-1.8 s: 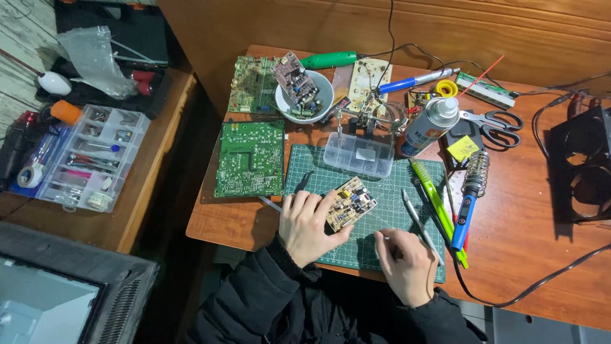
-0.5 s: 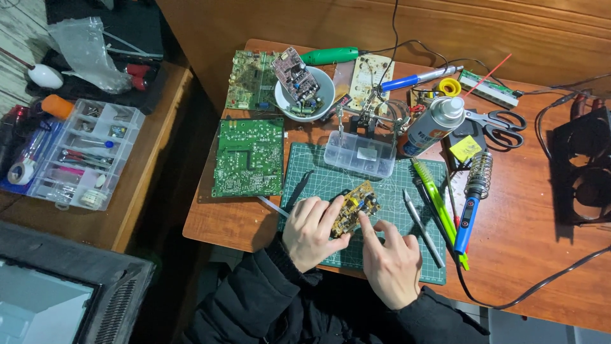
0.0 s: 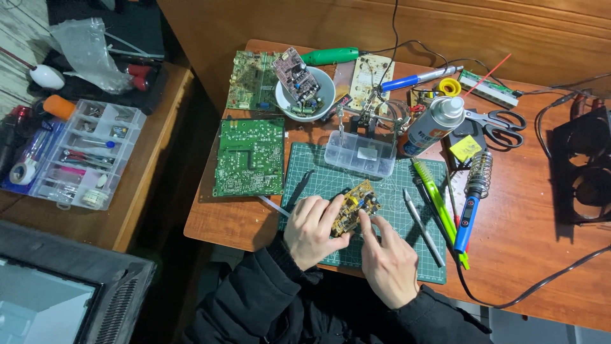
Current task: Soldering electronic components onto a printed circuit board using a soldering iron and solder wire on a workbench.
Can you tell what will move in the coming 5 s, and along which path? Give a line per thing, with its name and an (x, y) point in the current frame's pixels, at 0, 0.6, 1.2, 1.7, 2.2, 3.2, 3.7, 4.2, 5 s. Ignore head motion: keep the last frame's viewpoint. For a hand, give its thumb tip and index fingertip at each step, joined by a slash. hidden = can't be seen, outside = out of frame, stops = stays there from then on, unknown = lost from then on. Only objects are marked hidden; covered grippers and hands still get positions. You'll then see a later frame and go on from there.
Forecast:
silver craft knife: (422, 227) (422, 227) (422, 227) (422, 227) (414, 212) (405, 229) (408, 272) (402, 283) (382, 283)
translucent white glue stick: (274, 206) (274, 206) (274, 206) (274, 206) (293, 221) (289, 233) (287, 241) (294, 244) (295, 245)
left hand: (347, 225)/(340, 197) (353, 226)/(338, 196) (359, 232)/(334, 202) (350, 219)/(338, 191) (313, 233)/(313, 229) (343, 231)/(342, 236) (351, 233)/(343, 243) (360, 232)/(349, 243) (357, 237)/(352, 241)
right hand: (368, 234)/(361, 213) (363, 240)/(367, 222) (362, 240)/(365, 227) (361, 242)/(365, 227) (404, 232)/(411, 210) (405, 235)/(410, 228) (380, 255)/(397, 259) (386, 256)/(384, 253) (368, 260)/(377, 268)

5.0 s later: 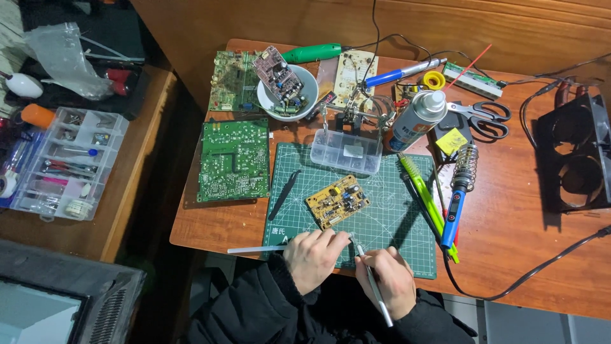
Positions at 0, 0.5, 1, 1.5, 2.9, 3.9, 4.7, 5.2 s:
silver craft knife: (371, 281) (370, 280) (371, 280) (371, 281) (377, 272) (381, 263) (379, 259) (381, 263)
translucent white glue stick: (282, 247) (283, 249) (283, 249) (284, 247) (283, 245) (251, 223) (274, 230) (273, 234)
left hand: (345, 237)/(340, 240) (352, 238)/(336, 248) (349, 237)/(336, 250) (339, 238)/(339, 248) (351, 235)/(339, 245) (313, 219)/(308, 219) (343, 221)/(338, 219) (343, 223)/(337, 223)
right hand: (357, 259)/(366, 267) (357, 260)/(365, 267) (357, 261)/(364, 267) (356, 260)/(362, 268) (364, 251)/(370, 258) (364, 249)/(361, 242) (360, 244)/(357, 236) (362, 247)/(356, 233)

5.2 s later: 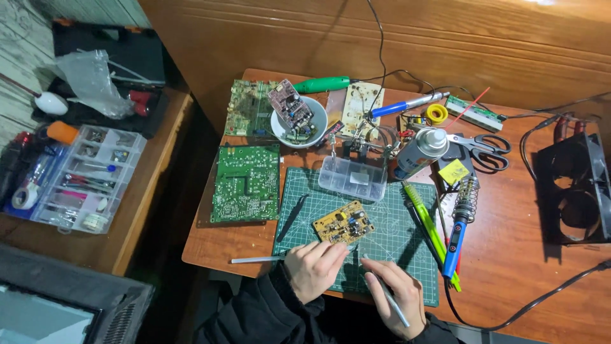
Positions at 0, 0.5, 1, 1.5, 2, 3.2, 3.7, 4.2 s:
silver craft knife: (386, 291) (386, 289) (390, 295) (381, 292) (384, 295) (394, 264) (392, 255) (389, 253)
translucent white glue stick: (282, 258) (278, 262) (289, 262) (292, 260) (295, 260) (262, 246) (259, 251) (259, 251)
left hand: (349, 250)/(343, 249) (348, 248)/(343, 253) (352, 249)/(347, 251) (354, 253)/(347, 257) (358, 253)/(348, 260) (318, 248)/(314, 250) (308, 220)/(296, 211) (298, 213)/(297, 218)
right hand: (367, 275)/(362, 260) (371, 276)/(368, 263) (374, 279)/(374, 274) (367, 277)/(373, 283) (368, 279)/(376, 287) (394, 262)/(390, 246) (398, 259)/(396, 237) (399, 264)/(435, 234)

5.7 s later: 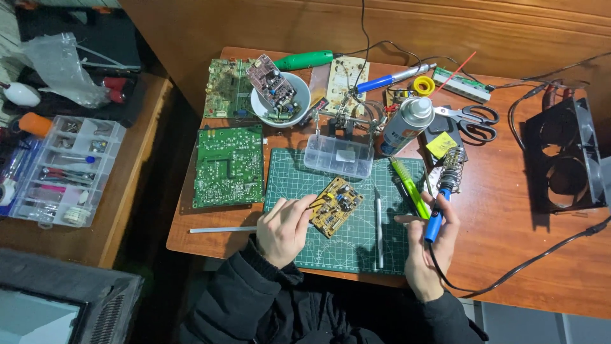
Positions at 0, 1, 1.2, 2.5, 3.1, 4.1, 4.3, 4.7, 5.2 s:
black curved tweezers: (313, 204) (313, 212) (312, 215) (322, 231) (310, 222) (312, 206) stops
blue soldering iron with black collar: (439, 205) (431, 253) (418, 251) (426, 250) (430, 260) (425, 246) stops
left hand: (309, 207)/(313, 195) (310, 210)/(317, 201) (321, 214)/(316, 200) (323, 222)/(331, 224) (324, 213)/(325, 217) (314, 202)/(325, 201) stops
right hand: (417, 222)/(438, 197) (438, 276)/(432, 273) (430, 277)/(427, 237) (407, 240)/(404, 228) (423, 251)/(420, 239) (407, 236)/(405, 226) stops

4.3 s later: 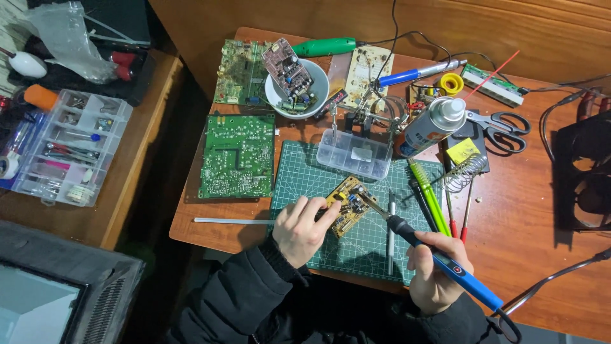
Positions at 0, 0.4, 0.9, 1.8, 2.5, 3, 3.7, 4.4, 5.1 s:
small yellow circuit board: (346, 204) (346, 205) (346, 205) (347, 205) (346, 206) (346, 205) (346, 205) (348, 206) (351, 226)
blue soldering iron with black collar: (442, 260) (439, 259) (438, 260) (435, 259) (436, 260) (436, 261) (436, 261) (441, 275) (435, 272)
left hand: (325, 202)/(337, 202) (324, 200)/(337, 200) (322, 202)/(339, 201) (327, 203)/(337, 201) (321, 203)/(336, 200) (322, 203)/(339, 202) (318, 200)/(339, 200) (341, 220)/(339, 216) (350, 241)/(347, 237)
right hand: (424, 247)/(421, 236) (421, 247)/(419, 236) (422, 247)/(420, 236) (420, 248)/(417, 238) (419, 248)/(417, 239) (420, 249)/(417, 239) (419, 249)/(417, 240) (437, 254)/(417, 252) (408, 250)/(413, 244)

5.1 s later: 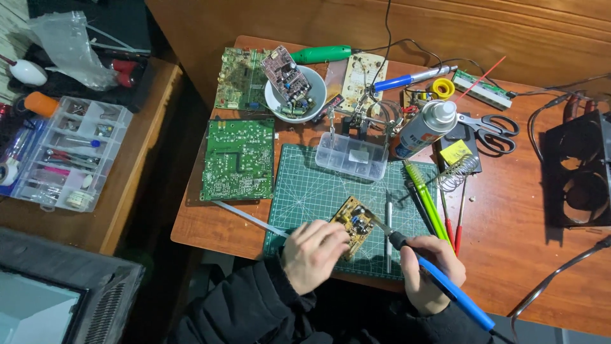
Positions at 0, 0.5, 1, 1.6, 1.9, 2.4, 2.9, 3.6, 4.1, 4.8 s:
black curved tweezers: (324, 219) (319, 223) (332, 231) stops
blue soldering iron with black collar: (432, 269) (433, 281) stops
left hand: (349, 241)/(346, 237) (334, 223)/(332, 223) (341, 228)/(346, 225) (336, 227)/(345, 225) (336, 227)/(345, 223) (337, 229)/(347, 226) (335, 229)/(345, 224) (337, 226)/(344, 220) (340, 228)/(349, 223) (332, 224)/(345, 222)
right hand: (405, 249)/(410, 243) (408, 256)/(412, 264) (408, 256)/(414, 268) (408, 256)/(413, 267) stops

